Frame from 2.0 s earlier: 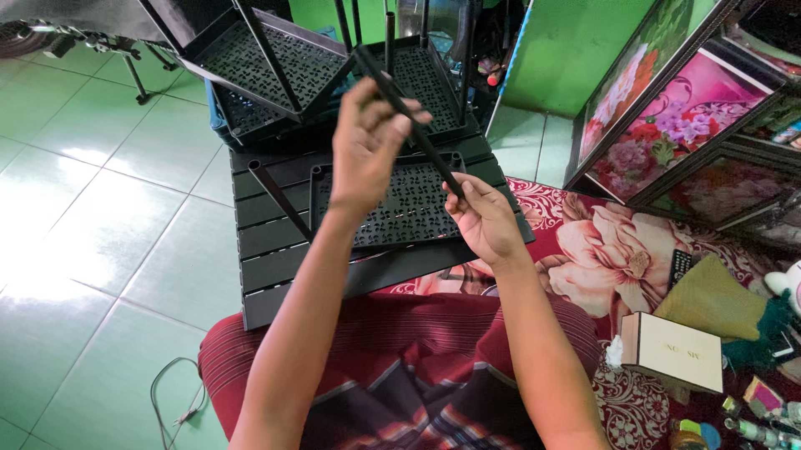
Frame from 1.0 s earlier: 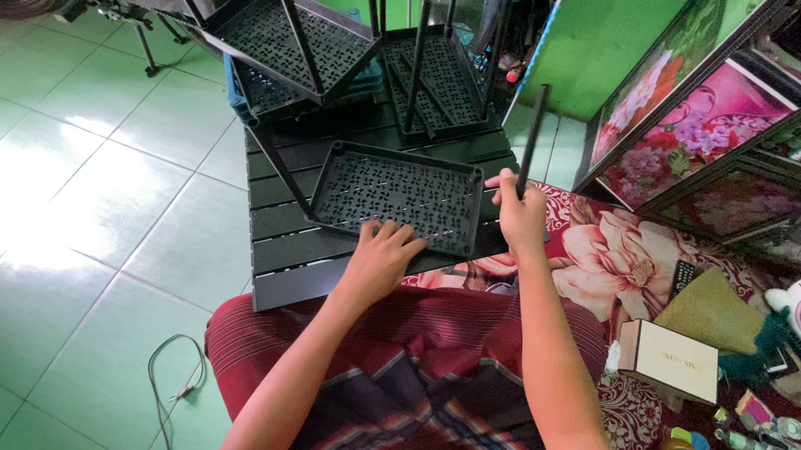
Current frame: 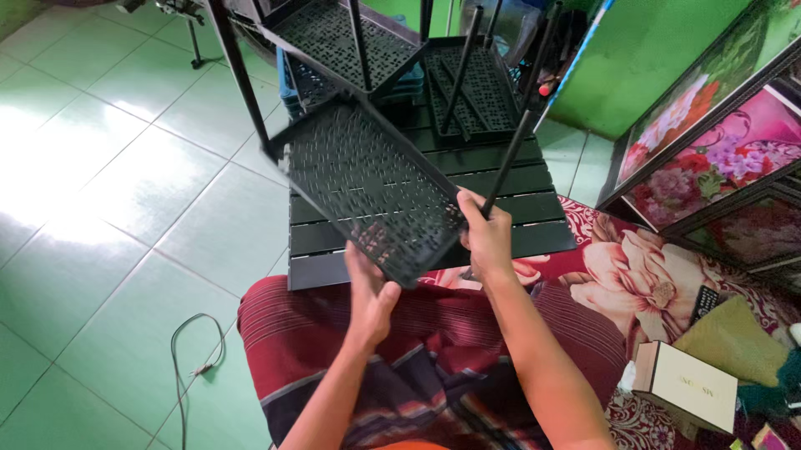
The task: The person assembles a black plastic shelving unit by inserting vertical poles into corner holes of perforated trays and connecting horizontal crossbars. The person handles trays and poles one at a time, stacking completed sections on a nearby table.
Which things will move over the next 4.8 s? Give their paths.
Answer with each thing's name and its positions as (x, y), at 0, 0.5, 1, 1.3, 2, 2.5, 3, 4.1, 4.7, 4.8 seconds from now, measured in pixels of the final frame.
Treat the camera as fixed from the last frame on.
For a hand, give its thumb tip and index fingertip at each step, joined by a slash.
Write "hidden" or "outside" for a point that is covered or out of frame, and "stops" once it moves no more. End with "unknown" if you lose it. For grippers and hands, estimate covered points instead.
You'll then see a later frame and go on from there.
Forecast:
black perforated tray: (369, 188) (349, 163) (324, 137) (307, 127) (302, 131) (294, 171) (257, 115) (321, 48) stops
black plastic pole: (504, 165) (490, 177) (547, 196) (526, 210) (498, 220) (461, 239) (445, 235) (466, 183) (479, 176) (479, 172)
left hand: (398, 277)/(361, 229) (348, 233)/(324, 184) (383, 220)/(334, 174) (385, 222)/(322, 173) (367, 221)/(300, 171) (341, 244)/(278, 189) (317, 208)/(233, 141) (351, 144)/(293, 79) (367, 147)/(315, 81) (362, 147)/(309, 85)
right hand: (463, 195)/(454, 190) (470, 191)/(455, 201) (509, 188)/(481, 238) (470, 192)/(468, 245) (500, 220)/(433, 246) (517, 197)/(533, 169) (480, 246)/(518, 226) (432, 202)/(475, 179) (415, 185)/(447, 171) (420, 191)/(449, 177)

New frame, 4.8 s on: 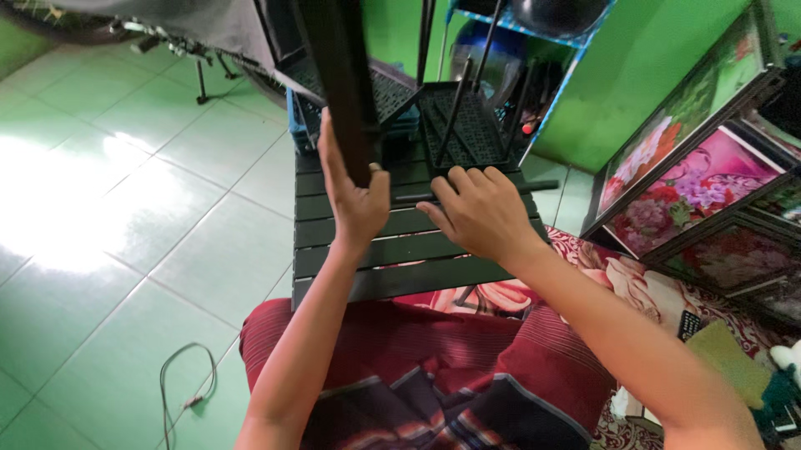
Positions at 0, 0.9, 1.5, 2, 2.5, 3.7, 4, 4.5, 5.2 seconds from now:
black perforated tray: (342, 85) (368, 86) (360, 92) (309, 108) (315, 118) (355, 184) (387, 216) (430, 249) (434, 227)
black plastic pole: (473, 193) (487, 210) (485, 211) (445, 209) (452, 217) (370, 266) (344, 294) (330, 206) (357, 148)
left hand: (369, 170)/(328, 116) (372, 171)/(335, 108) (371, 172)/(332, 112) (336, 172)/(275, 123) (340, 179)/(290, 126) (333, 239)/(305, 187) (344, 262)/(334, 212) (325, 213)/(358, 215) (360, 201)/(357, 188)
right hand: (421, 209)/(447, 196) (428, 217)/(469, 214) (403, 220)/(440, 210) (428, 216)/(457, 196) (463, 218)/(500, 210) (523, 225)/(516, 229) (478, 234)/(474, 239) (480, 248)/(481, 251) (479, 255)/(477, 269)

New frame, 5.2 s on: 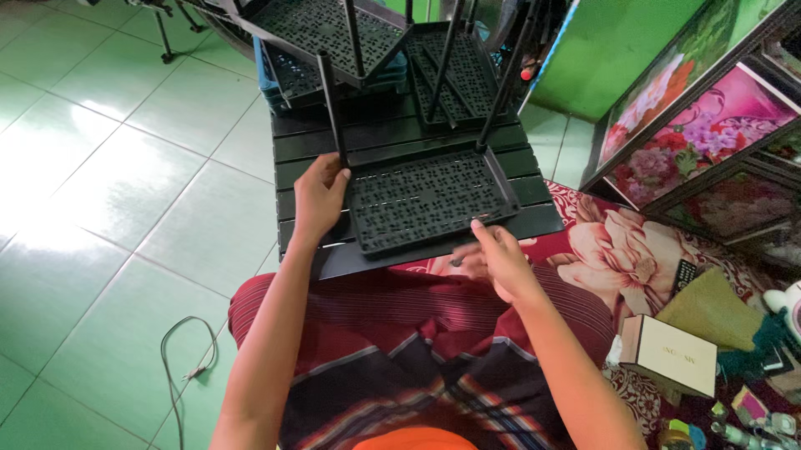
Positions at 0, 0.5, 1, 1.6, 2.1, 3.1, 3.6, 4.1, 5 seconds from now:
black perforated tray: (429, 198) (423, 187) (419, 185) (403, 175) (414, 173) stops
black plastic pole: (334, 110) (334, 93) (330, 90) (321, 81) stops
black plastic pole: (437, 95) (437, 95) (437, 95) (437, 95) (440, 85) (445, 162) (416, 141) stops
left hand: (347, 170)/(342, 156) (349, 157)/(341, 146) (347, 160)/(340, 152) (348, 163)/(338, 154) (348, 163)/(338, 156) (388, 155)/(387, 138) (349, 141)/(349, 124) (357, 144)/(337, 118) (342, 142)/(344, 129)
right hand: (479, 223)/(477, 239) (497, 152)/(510, 132) (483, 147)/(492, 150) (450, 130)/(466, 118) (455, 119)/(466, 130) (517, 191)/(512, 181) (497, 163)/(491, 146) (497, 165)/(492, 149) (499, 171)/(497, 154)

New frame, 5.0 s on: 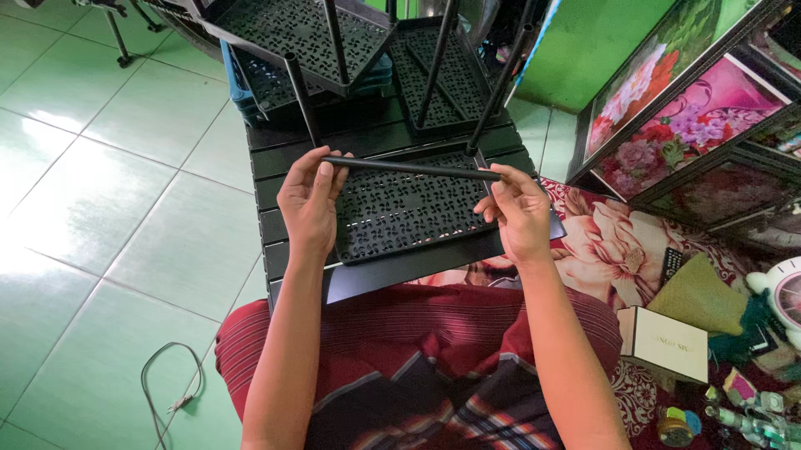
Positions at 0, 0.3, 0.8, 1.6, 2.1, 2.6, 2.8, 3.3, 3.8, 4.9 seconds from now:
black perforated tray: (412, 202) (412, 202) (412, 202) (412, 202) (412, 202) (416, 207) (421, 199) (430, 197) (432, 221) (377, 212)
black plastic pole: (304, 105) (304, 105) (304, 105) (304, 105) (304, 105) (332, 105) (365, 72) (360, 67) (372, 83) (382, 26)
black plastic pole: (411, 167) (412, 169) (456, 192) (454, 186) (583, 138) (522, 161) (540, 151) (570, 166) (593, 205) (609, 187)
left hand: (327, 165)/(328, 150) (328, 167)/(326, 151) (414, 221)/(414, 197) (393, 210)/(398, 195) (349, 189)/(340, 208) (340, 202)/(331, 217) (356, 202)/(336, 185) (378, 236)/(343, 162) (320, 164)/(337, 154) (369, 201)/(331, 142)
right hand: (497, 187)/(493, 169) (496, 185)/(492, 170) (497, 176)/(483, 175) (553, 156)/(526, 159) (536, 168)/(526, 187) (504, 194)/(510, 195) (508, 194)/(515, 194) (527, 206)/(531, 207) (535, 241)/(523, 247) (545, 217)/(513, 221)

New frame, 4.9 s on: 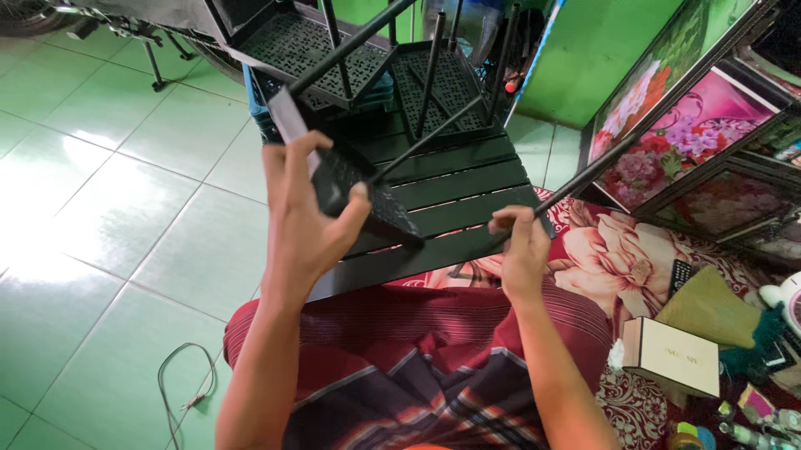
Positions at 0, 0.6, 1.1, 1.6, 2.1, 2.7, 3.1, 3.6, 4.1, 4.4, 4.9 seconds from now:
black perforated tray: (353, 181) (396, 149) (407, 144) (410, 143) (409, 149) (400, 164) (390, 144) (382, 143) stops
black plastic pole: (357, 41) (467, 18) (486, 25) (489, 25) (475, 19) (475, 22) (494, 42) (488, 50) (480, 51) (486, 53) (485, 46)
black plastic pole: (578, 181) (554, 133) (543, 125) (539, 128) (517, 118) (518, 127) (502, 156) (489, 158) stops
left hand: (359, 189)/(327, 138) (421, 184)/(389, 104) (428, 183)/(410, 97) (427, 181)/(412, 95) (454, 168)/(440, 132) (438, 161)/(415, 150) (403, 150)/(417, 137) (382, 131)/(374, 55) (389, 134)/(395, 79) (379, 137)/(401, 120) (374, 134)/(394, 118)
right hand: (527, 212)/(499, 218) (508, 138)/(494, 141) (495, 131)/(483, 133) (484, 129)/(475, 131) (479, 121)/(468, 126) (580, 116)/(590, 104) (550, 171)/(555, 148) (517, 170)/(557, 165) (512, 162)/(541, 150) (504, 169)/(546, 164) (507, 173)/(529, 151)

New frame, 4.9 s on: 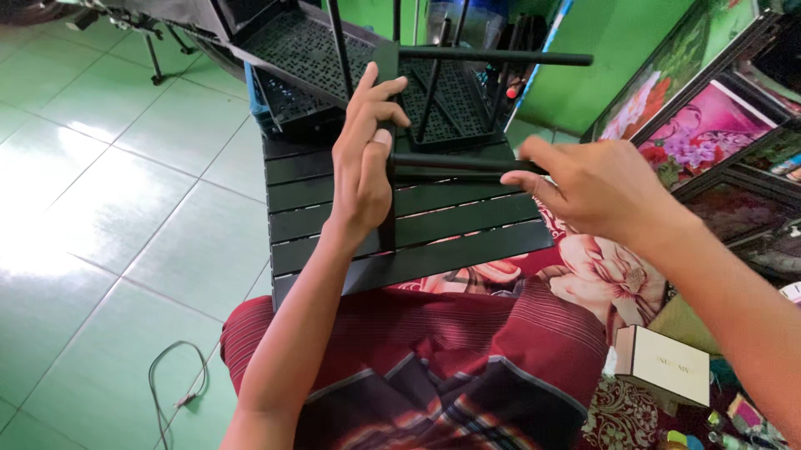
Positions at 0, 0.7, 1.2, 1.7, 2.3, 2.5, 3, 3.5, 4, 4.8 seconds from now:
black perforated tray: (388, 148) (384, 147) (382, 149) (384, 150) (382, 153) (380, 152) (365, 174) (391, 207) (402, 213) (396, 208)
black plastic pole: (496, 55) (492, 54) (489, 50) (495, 56) (489, 59) (493, 56) (365, 31) (337, 67) (315, 110) (305, 119)
black plastic pole: (491, 165) (486, 167) (482, 161) (483, 169) (479, 167) (473, 165) (380, 90) (306, 134) (307, 190) (301, 210)
left hand: (381, 139)/(401, 124) (373, 140)/(396, 125) (370, 139)/(391, 125) (373, 141)/(397, 128) (365, 146)/(389, 133) (360, 146)/(382, 136) (274, 148)/(296, 137) (285, 210)/(299, 192) (338, 232)/(331, 206) (335, 229)/(321, 209)
right hand: (513, 182)/(535, 160) (504, 184)/(554, 178) (518, 171)/(540, 144) (496, 185)/(544, 180) (489, 170)/(548, 171) (494, 181)/(552, 170) (579, 194)/(578, 196) (472, 230)/(468, 236) (478, 209)/(484, 224) (487, 143)/(487, 140)

